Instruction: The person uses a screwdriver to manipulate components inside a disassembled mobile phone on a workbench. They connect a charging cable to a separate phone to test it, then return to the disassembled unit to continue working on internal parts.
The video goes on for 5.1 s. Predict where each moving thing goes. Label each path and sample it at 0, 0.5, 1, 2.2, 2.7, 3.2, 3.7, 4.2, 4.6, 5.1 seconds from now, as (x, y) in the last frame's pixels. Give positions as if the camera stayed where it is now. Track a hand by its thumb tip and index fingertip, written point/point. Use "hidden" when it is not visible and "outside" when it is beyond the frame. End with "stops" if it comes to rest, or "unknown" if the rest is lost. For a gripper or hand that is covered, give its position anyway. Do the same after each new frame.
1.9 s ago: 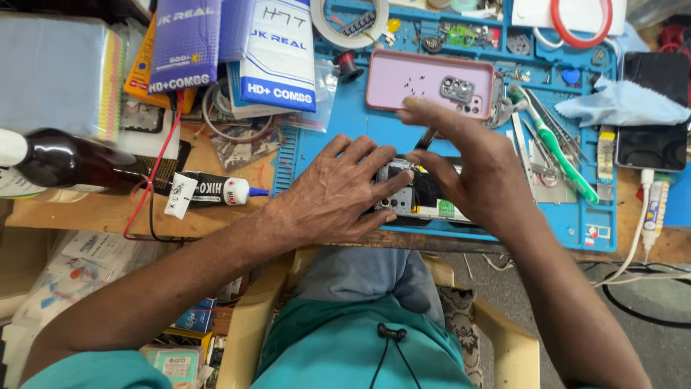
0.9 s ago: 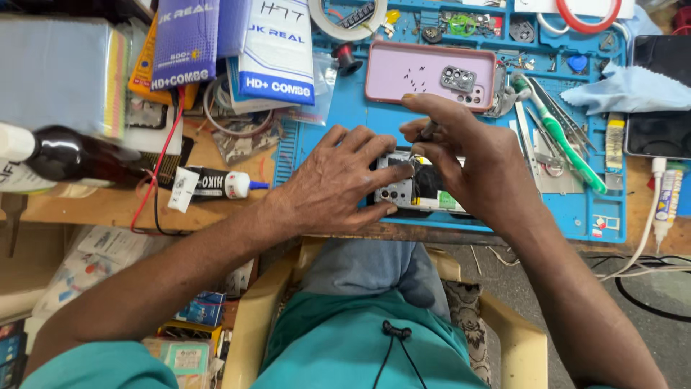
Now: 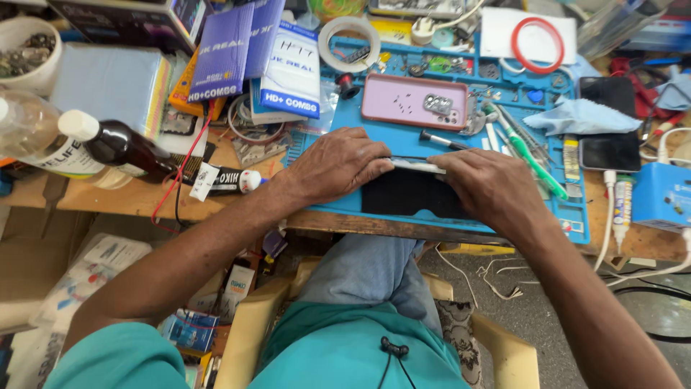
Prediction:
smartphone with open back: (412, 165) (445, 160) (433, 205) (437, 287) (580, 359) (474, 313) (404, 286) (385, 247) (406, 239) (412, 233)
white multi-head charging cable: (501, 287) (516, 297) (531, 308) (531, 356) (507, 366) (619, 381) outside (497, 276) (478, 316) (458, 320)
left hand: (386, 172)/(382, 158) (435, 191)/(440, 172) (415, 231)/(430, 197) (424, 301)/(440, 283) (563, 362)/(580, 341) (467, 323)/(479, 301) (395, 291)/(400, 267) (394, 280)/(382, 228) (419, 273)/(406, 225) (427, 271)/(409, 219)
right hand: (438, 187)/(436, 158) (456, 195)/(473, 176) (576, 304)/(570, 295) (535, 383)/(533, 375) outside outside outside (497, 294)/(501, 244) (508, 291)/(513, 245) (500, 291)/(481, 280)

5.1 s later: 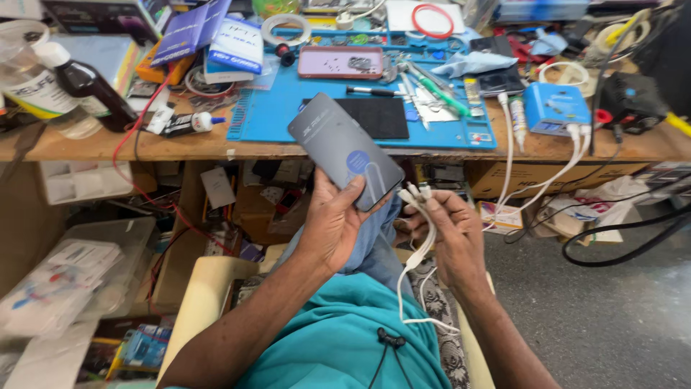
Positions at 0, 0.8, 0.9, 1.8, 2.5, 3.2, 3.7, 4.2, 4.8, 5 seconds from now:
smartphone with open back: (345, 151) (355, 164) (355, 164) (391, 152) (434, 179) (425, 190) (425, 191) (442, 170) (461, 94) (435, 110)
white multi-head charging cable: (415, 259) (423, 290) (423, 290) (410, 296) (403, 292) (398, 295) (398, 295) (405, 284) (413, 216) (401, 227)
left hand: (361, 178)/(345, 146) (364, 185)/(350, 156) (363, 185)/(348, 156) (389, 183)/(386, 146) (418, 180)/(425, 165) (416, 139)/(419, 137) (411, 145)/(418, 137) (418, 203)/(426, 185) (433, 132)/(436, 115) (417, 142)/(421, 134)
right hand: (433, 200)/(419, 199) (406, 220)/(403, 216) (405, 220)/(403, 216) (410, 218)/(415, 186) (435, 202)/(440, 185) (427, 208)/(429, 194) (427, 209)/(429, 196) (444, 189)/(446, 174) (446, 143)/(448, 135) (434, 151)/(431, 146)

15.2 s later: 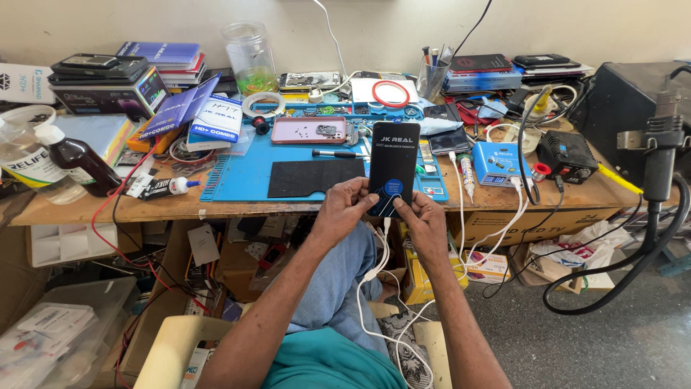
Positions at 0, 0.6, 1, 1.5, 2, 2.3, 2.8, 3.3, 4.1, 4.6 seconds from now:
smartphone with open back: (392, 170) (392, 169) (385, 167) (337, 159) (233, 162) (279, 182) (322, 181) (316, 180) (314, 184) (310, 177)
black precision screwdriver: (338, 153) (338, 153) (338, 153) (338, 153) (338, 153) (338, 153) (338, 153) (334, 159) (326, 154) (300, 150)
white multi-head charging cable: (371, 274) (370, 274) (372, 276) (371, 274) (414, 302) (406, 244) stops
left hand: (379, 194)/(384, 189) (380, 194)/(383, 188) (376, 191)/(375, 173) (338, 168)/(344, 157) (221, 170)/(239, 159) (279, 175)/(302, 160) (285, 191)/(288, 159) (288, 215)/(292, 168) (292, 214)/(304, 188) (292, 208)/(301, 176)
right hand: (396, 201)/(394, 197) (396, 202)/(394, 197) (392, 203)/(390, 195) (362, 213)/(360, 216) (432, 272)/(432, 244) (315, 220)/(315, 190) (370, 203)/(355, 192) (363, 172)/(347, 162) (341, 184)/(357, 146) (315, 182)/(315, 146)

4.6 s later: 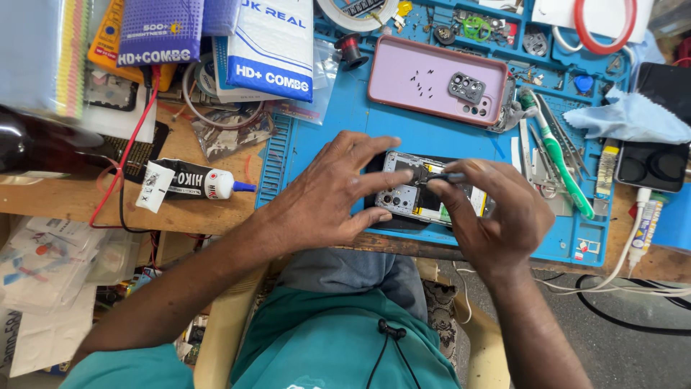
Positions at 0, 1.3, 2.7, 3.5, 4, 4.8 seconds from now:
black precision screwdriver: (449, 177) (458, 159) (456, 162) (474, 149) (459, 147) (453, 136)
left hand: (386, 214)/(411, 170) (448, 181)/(478, 123) (404, 150)/(413, 138) (396, 185)/(403, 144) (396, 186)/(402, 147) (444, 169)/(470, 108)
right hand: (430, 185)/(470, 159) (440, 168)/(464, 135) (439, 176)/(483, 118) (449, 159)/(518, 112) (427, 151)/(477, 102) (437, 146)/(453, 88)

